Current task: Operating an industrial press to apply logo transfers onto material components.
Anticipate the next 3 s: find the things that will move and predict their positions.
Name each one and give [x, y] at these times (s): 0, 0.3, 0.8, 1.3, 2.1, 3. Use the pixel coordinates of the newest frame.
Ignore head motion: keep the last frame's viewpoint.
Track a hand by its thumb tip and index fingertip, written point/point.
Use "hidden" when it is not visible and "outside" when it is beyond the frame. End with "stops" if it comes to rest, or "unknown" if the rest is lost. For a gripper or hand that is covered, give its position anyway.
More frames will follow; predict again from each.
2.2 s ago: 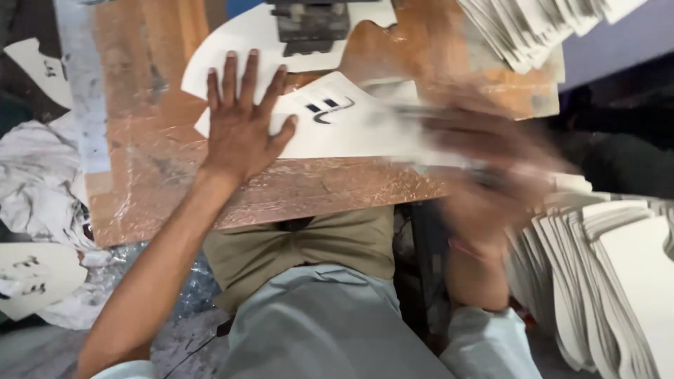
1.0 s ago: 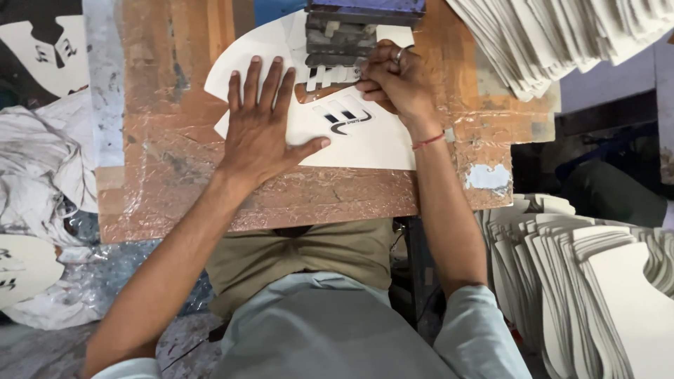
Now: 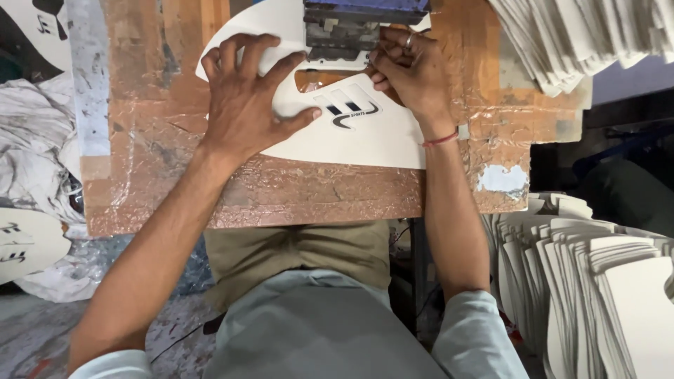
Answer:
white shoe upper panel: [290, 102] [294, 98] [294, 96] [299, 88] stops
left hand: [319, 115]/[297, 61] [321, 113]/[298, 62] [324, 115]/[302, 58] [266, 143]/[225, 92] outside unknown
right hand: [375, 53]/[377, 32] [379, 52]/[380, 30] [379, 53]/[382, 30] [428, 146]/[433, 137] [437, 192]/[415, 196] [489, 211]/[481, 211]

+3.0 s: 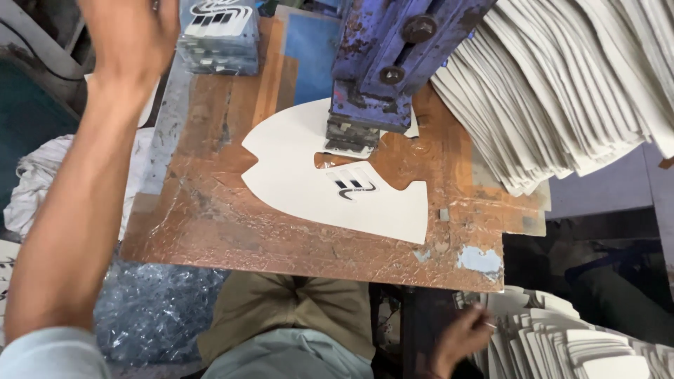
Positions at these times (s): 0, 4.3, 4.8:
right hand: [473, 300]/[466, 300] [445, 260]/[461, 242] [444, 265]/[457, 251]

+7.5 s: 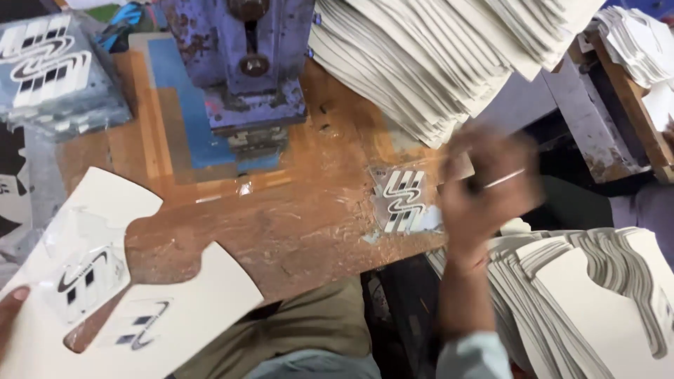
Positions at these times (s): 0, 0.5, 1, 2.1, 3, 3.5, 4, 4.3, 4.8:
white shoe upper panel: hidden [77, 321] [62, 361] stops
white shoe upper panel: hidden hidden hidden [251, 200] [184, 219] [215, 218] [210, 217] [209, 217] [219, 209]
clear logo transfer sheet: hidden [86, 236] [71, 273] stops
clear logo transfer sheet: [403, 200] [403, 200] [403, 200] [403, 200] [454, 189] [262, 186] [258, 160] stops

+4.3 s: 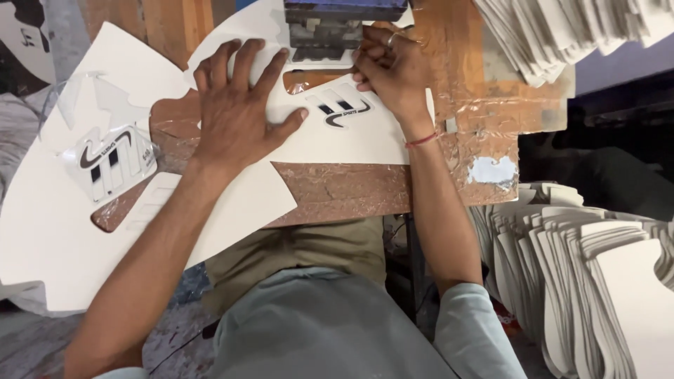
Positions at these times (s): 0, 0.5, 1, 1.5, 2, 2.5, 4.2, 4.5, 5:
white shoe upper panel: [93, 232] [93, 232] [117, 214] [103, 204] [148, 204] [198, 176] outside stops
white shoe upper panel: [279, 102] [294, 95] [266, 99] [266, 99] [266, 99] [266, 99] [266, 99] [262, 70] [141, 139]
clear logo transfer sheet: [103, 145] [103, 145] [109, 140] [170, 178] [191, 96] [229, 94] hidden hidden hidden
clear logo transfer sheet: [321, 55] [325, 53] [320, 27] [320, 27] [320, 27] [320, 27] [320, 27] [320, 27] [151, 48]
left hand: [304, 110]/[280, 56] [305, 113]/[280, 57] [234, 96]/[198, 26] [143, 154]/[126, 130] [175, 60]/outside [205, 81]/[215, 77] [24, 118]/outside outside [108, 56]/[95, 61]
right hand: [359, 52]/[362, 27] [357, 51]/[362, 28] [379, 91]/[388, 76] [309, 198]/[305, 154] [222, 66]/[225, 51] [236, 90]/[248, 81] [234, 288]/[221, 258] [426, 133]/[428, 127] [430, 139]/[434, 138]

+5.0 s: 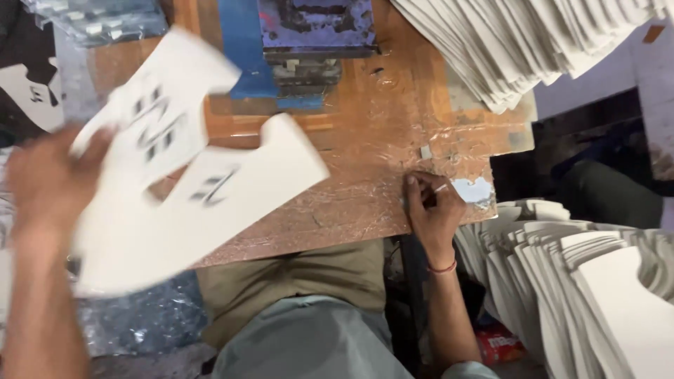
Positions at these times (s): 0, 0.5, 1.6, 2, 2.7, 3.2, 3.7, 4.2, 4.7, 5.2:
white shoe upper panel: [147, 205] [94, 262] stops
clear logo transfer sheet: [155, 124] [100, 182] stops
left hand: [116, 133]/[105, 137] [297, 156]/[279, 112] [297, 127]/[277, 88] [287, 91]/[259, 45] [269, 91]/[257, 55] [275, 88]/[243, 21] [290, 106]/[258, 34] [278, 114]/[260, 47] [259, 64]/[253, 25] [274, 95]/[269, 73]
right hand: [412, 177]/[415, 175] [397, 178]/[398, 175] [308, 124]/[310, 100] [306, 90]/[310, 67] [320, 87]/[329, 61] [303, 90]/[330, 36] [311, 118]/[334, 54] [321, 107]/[333, 63] [334, 81]/[340, 54] [323, 83]/[337, 56]

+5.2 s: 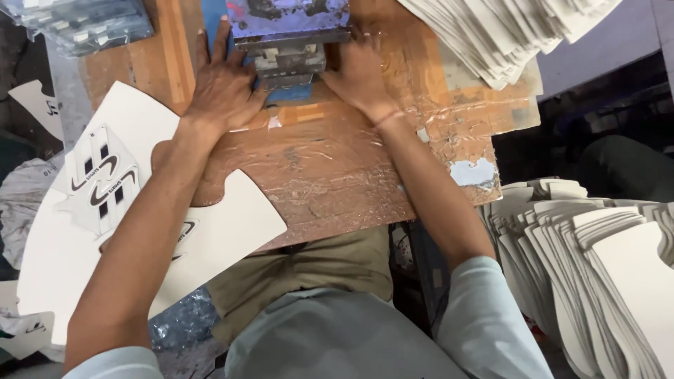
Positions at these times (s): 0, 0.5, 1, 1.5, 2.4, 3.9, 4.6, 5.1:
left hand: [269, 81]/[263, 59] [267, 72]/[255, 52] [259, 68]/[247, 52] [258, 74]/[252, 62] [256, 61]/[238, 14] [278, 97]/[273, 84] [288, 92]/[282, 65] [297, 82]/[283, 43]
right hand: [318, 65]/[331, 36] [302, 103]/[318, 86] [295, 86]/[304, 62] [297, 99]/[308, 83] [321, 85]/[326, 72] [311, 108]/[311, 77] [312, 93]/[315, 66] [311, 82]/[303, 63]

